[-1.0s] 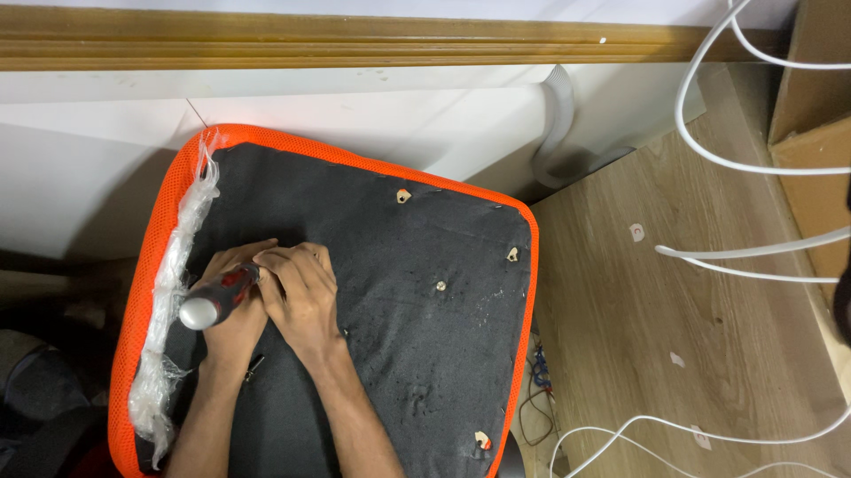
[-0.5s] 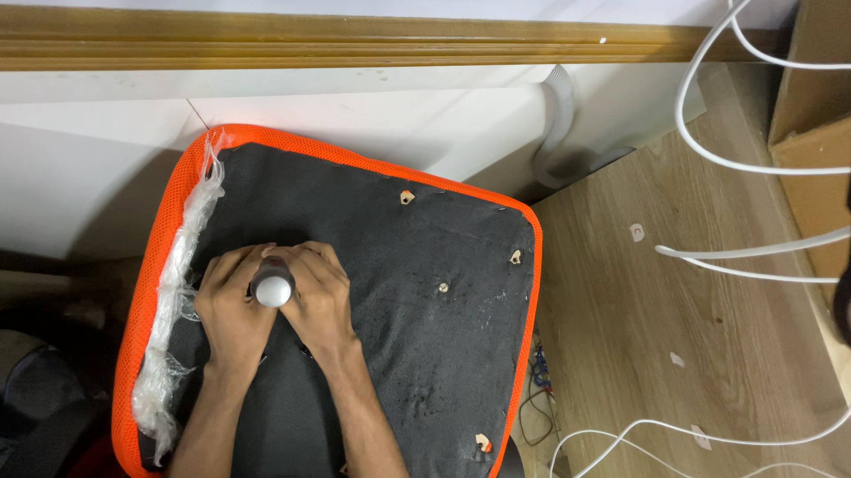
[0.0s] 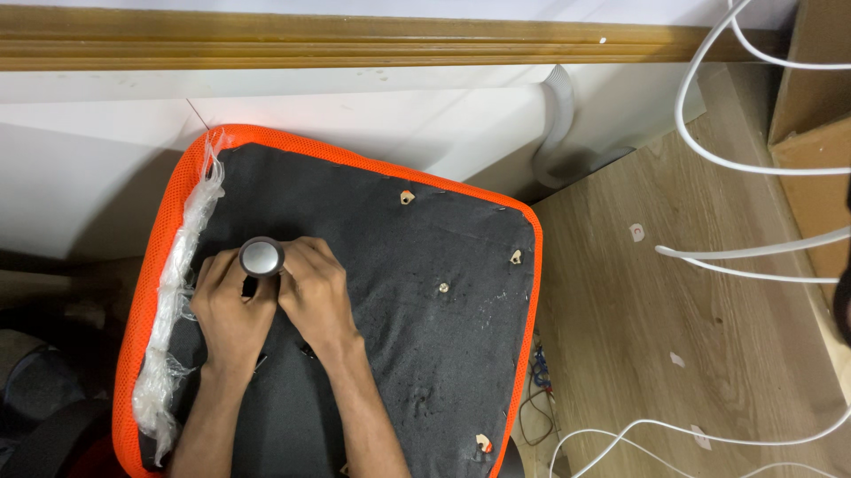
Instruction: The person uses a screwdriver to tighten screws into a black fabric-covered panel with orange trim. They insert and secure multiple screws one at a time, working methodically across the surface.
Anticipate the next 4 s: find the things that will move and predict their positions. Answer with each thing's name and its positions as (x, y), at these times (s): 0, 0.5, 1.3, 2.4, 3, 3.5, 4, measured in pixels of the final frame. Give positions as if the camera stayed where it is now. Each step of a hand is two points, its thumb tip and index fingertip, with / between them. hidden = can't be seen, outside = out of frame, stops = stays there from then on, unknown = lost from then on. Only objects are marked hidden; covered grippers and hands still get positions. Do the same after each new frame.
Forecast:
red and black screwdriver with silver cap: (262, 260) (255, 270) (348, 257) (375, 258) (363, 275) (306, 299) (269, 291)
left hand: (265, 266)/(259, 257) (269, 268)/(267, 248) (277, 260)/(271, 242) (256, 268)/(279, 243) (257, 267)/(274, 235) (257, 266)/(270, 230) (268, 265)/(266, 238)
right hand: (284, 260)/(270, 255) (285, 260)/(277, 256) (309, 249)/(311, 247) (317, 248)/(319, 249) (309, 253)/(315, 254) (282, 279)/(277, 271) (261, 265)/(269, 259)

